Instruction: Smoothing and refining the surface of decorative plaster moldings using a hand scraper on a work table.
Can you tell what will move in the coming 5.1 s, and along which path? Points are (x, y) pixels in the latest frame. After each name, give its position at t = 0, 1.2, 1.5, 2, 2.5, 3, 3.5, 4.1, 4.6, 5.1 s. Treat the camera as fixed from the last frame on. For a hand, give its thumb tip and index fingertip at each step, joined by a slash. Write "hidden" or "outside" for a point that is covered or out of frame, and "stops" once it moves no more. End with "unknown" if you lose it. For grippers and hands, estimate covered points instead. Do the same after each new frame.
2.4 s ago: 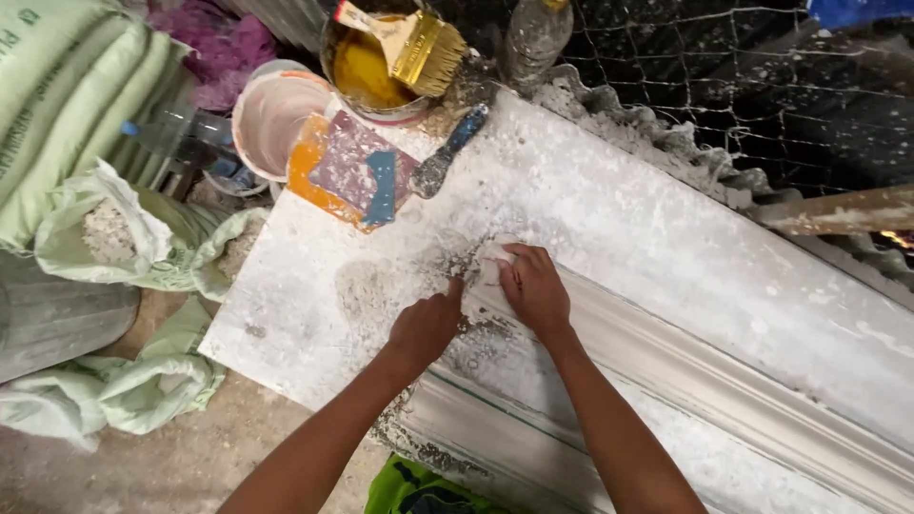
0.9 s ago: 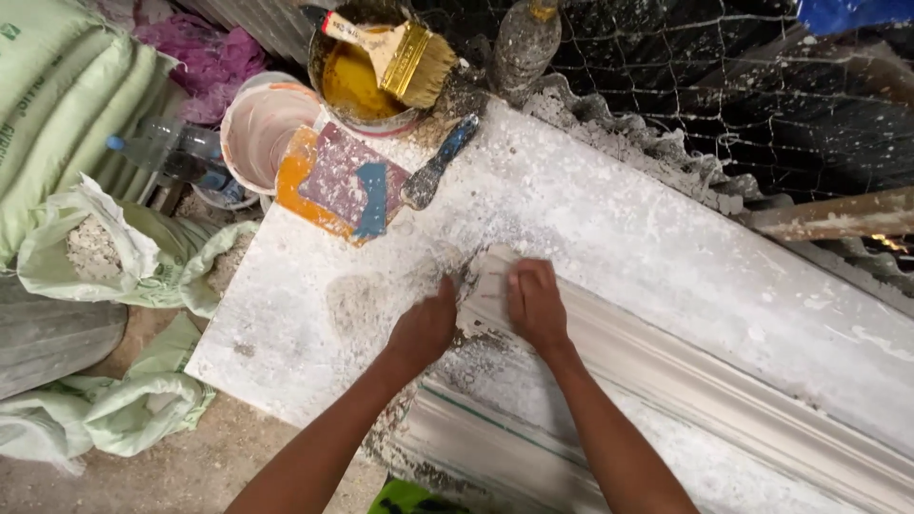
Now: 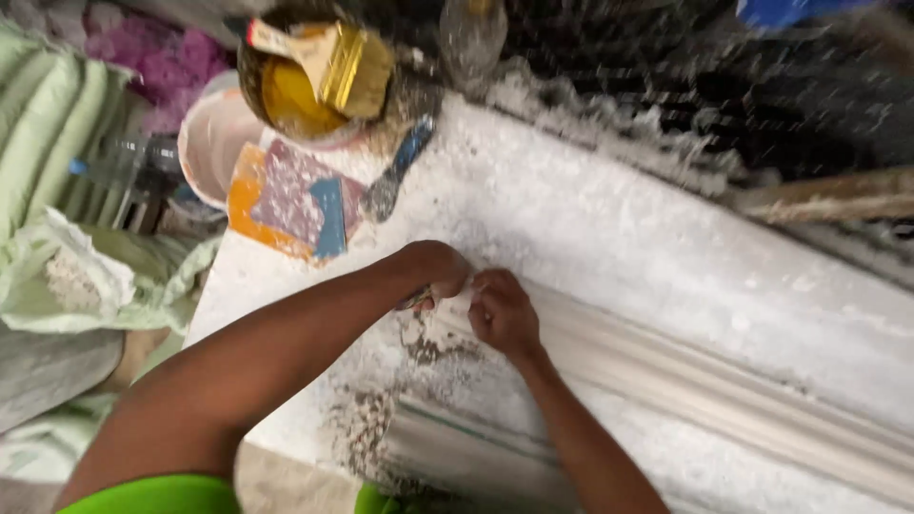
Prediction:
metal scraper with purple handle: (418, 298) (577, 339) (613, 340) (520, 283) (541, 296) (560, 305) (526, 285) (531, 299) (548, 310) (555, 307)
left hand: (447, 285)/(446, 272) (534, 355)/(531, 312) (572, 348)/(586, 321) (487, 298)/(493, 284) (496, 303)/(509, 285) (518, 307)/(529, 289) (496, 287)/(500, 283) (493, 297)/(498, 284) (548, 343)/(526, 303) (534, 306)/(552, 296)
right hand: (478, 292)/(490, 315) (594, 369)/(587, 336) (630, 360)/(615, 328) (546, 295)/(524, 275) (559, 309)/(538, 283) (580, 318)/(557, 292) (551, 298)/(531, 278) (546, 297)/(530, 282) (569, 353)/(575, 324) outside/(781, 503)

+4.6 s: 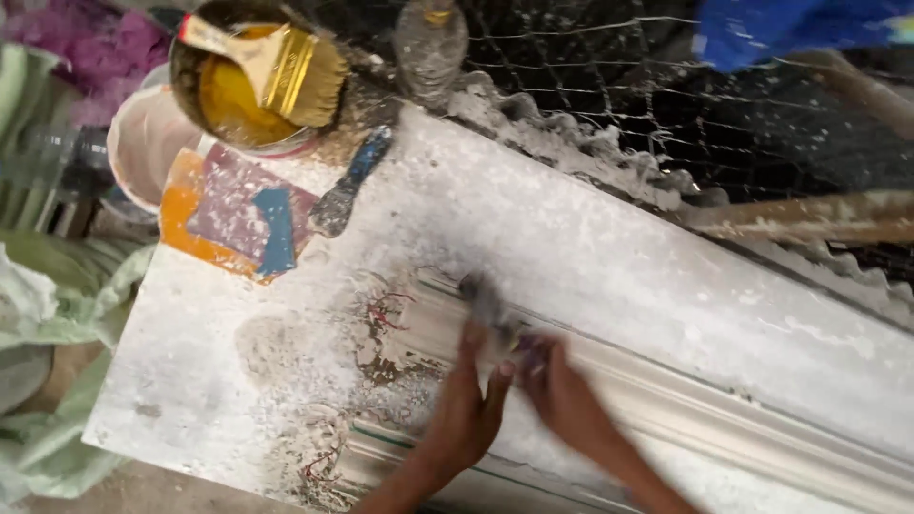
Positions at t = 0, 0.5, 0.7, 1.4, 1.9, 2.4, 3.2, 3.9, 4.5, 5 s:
metal scraper with purple handle: (503, 328) (511, 324) (496, 312) (630, 355) (907, 458) outside outside outside outside outside
left hand: (500, 365)/(480, 324) (490, 324)/(507, 312) (479, 304)/(510, 298) (607, 347)/(643, 344) (888, 487)/(866, 438) outside outside outside outside outside
right hand: (523, 372)/(530, 342) outside/(724, 508) outside/(722, 503) outside/(749, 510) outside outside outside outside outside outside

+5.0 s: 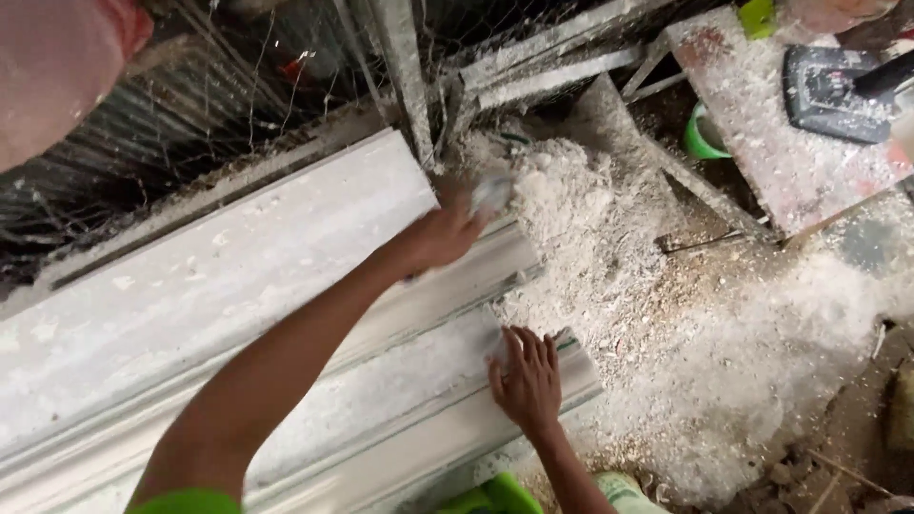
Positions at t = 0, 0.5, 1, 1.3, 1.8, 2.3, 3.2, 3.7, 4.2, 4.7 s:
metal scraper with purple handle: (473, 208) (373, 358) (349, 363) (371, 352) (382, 347) (444, 322) (460, 313) (492, 303) (286, 476) outside
left hand: (489, 221)/(473, 198) (353, 399)/(362, 366) (336, 407)/(349, 391) (356, 393)/(368, 382) (375, 385)/(386, 371) (425, 363)/(429, 350) (454, 355)/(458, 346) (500, 327)/(505, 306) (285, 513)/(267, 481) outside
right hand: (493, 360)/(506, 328) (494, 361)/(501, 336) (490, 365)/(502, 338) (488, 365)/(504, 336) (489, 361)/(504, 335) (490, 363)/(504, 336) (495, 360)/(509, 334) (498, 365)/(509, 338) (520, 345)/(521, 347) (289, 513)/(283, 493)

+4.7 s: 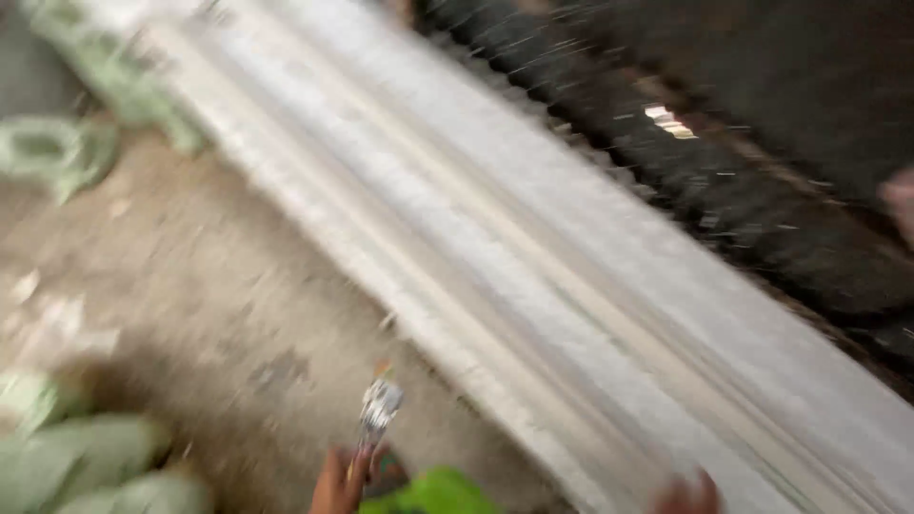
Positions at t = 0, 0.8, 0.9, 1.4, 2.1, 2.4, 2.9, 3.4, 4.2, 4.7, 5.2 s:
metal scraper with purple handle: (371, 425) (216, 310) (201, 282) (189, 32) outside outside outside outside (229, 38) outside outside
left hand: (365, 456)/(361, 470) (224, 323)/(216, 322) (210, 294)/(197, 298) (187, 46)/(186, 39) (242, 2)/outside (242, 13)/(240, 2) (232, 5)/outside (240, 13)/(233, 0) (229, 41)/(230, 50) outside outside
right hand: (657, 490)/(668, 477) (334, 200)/(335, 201) (298, 182)/(305, 190) (292, 45)/(299, 40) (310, 51)/(316, 38) (305, 46)/(313, 34) (305, 46)/(317, 40) (309, 52)/(315, 40) (302, 47)/(317, 37) (305, 57)/(319, 46) (310, 60)/(327, 56)

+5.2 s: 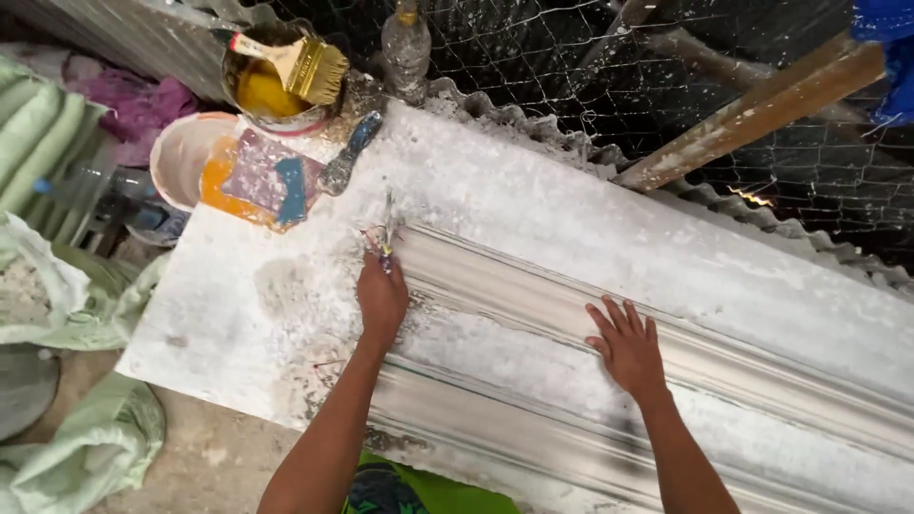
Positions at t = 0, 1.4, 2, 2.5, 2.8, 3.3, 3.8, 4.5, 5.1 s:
metal scraper with purple handle: (387, 238) (402, 280) (419, 285) (453, 292) (467, 299) (487, 310) (539, 319) (560, 334) (582, 346)
left hand: (393, 261)/(385, 262) (366, 302)/(384, 296) (387, 305)/(403, 299) (421, 311)/(438, 303) (439, 321)/(457, 313) (457, 332)/(467, 326) (511, 336)/(525, 328) (529, 358)/(546, 346) (550, 364)/(568, 357)
right hand: (587, 337)/(587, 308) (637, 372)/(638, 334) (640, 376)/(638, 334) (641, 375)/(638, 333) (642, 374)/(640, 331) (645, 373)/(639, 330) (638, 364)/(638, 327) (730, 384)/(757, 360) (737, 384)/(764, 363)

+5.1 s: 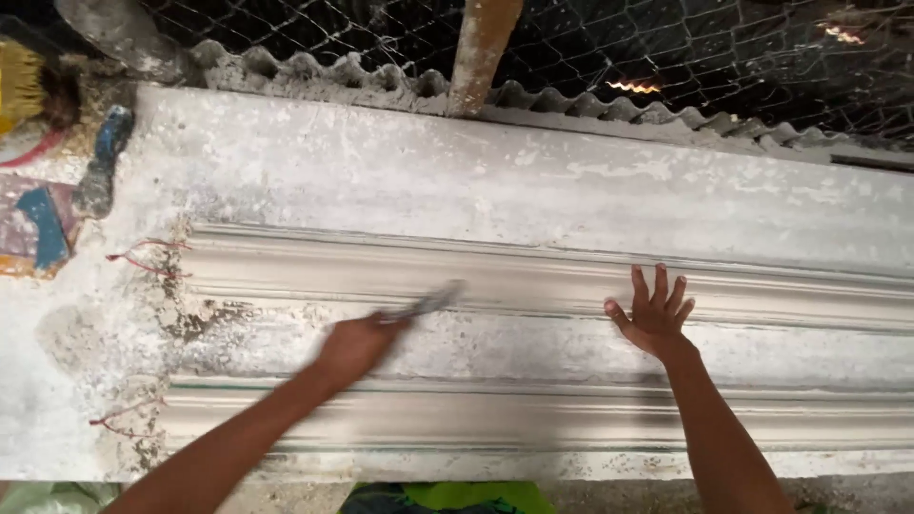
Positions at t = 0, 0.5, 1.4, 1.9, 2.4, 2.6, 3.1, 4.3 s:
metal scraper with purple handle: (421, 307) (481, 305) (492, 310) (498, 312) (548, 310) (527, 312) (603, 314) (766, 324)
left hand: (386, 337)/(408, 323) (453, 334)/(467, 321) (471, 339)/(480, 328) (470, 347)/(479, 334) (519, 341)/(529, 325) (500, 348)/(512, 330) (577, 342)/(589, 329) (745, 352)/(756, 336)
right hand: (608, 299)/(637, 267) (610, 299)/(636, 267) (725, 304)/(747, 271) (727, 303)/(751, 275) (730, 304)/(754, 277) (733, 300)/(757, 273) (731, 304)/(754, 275) (865, 298)/(872, 278)

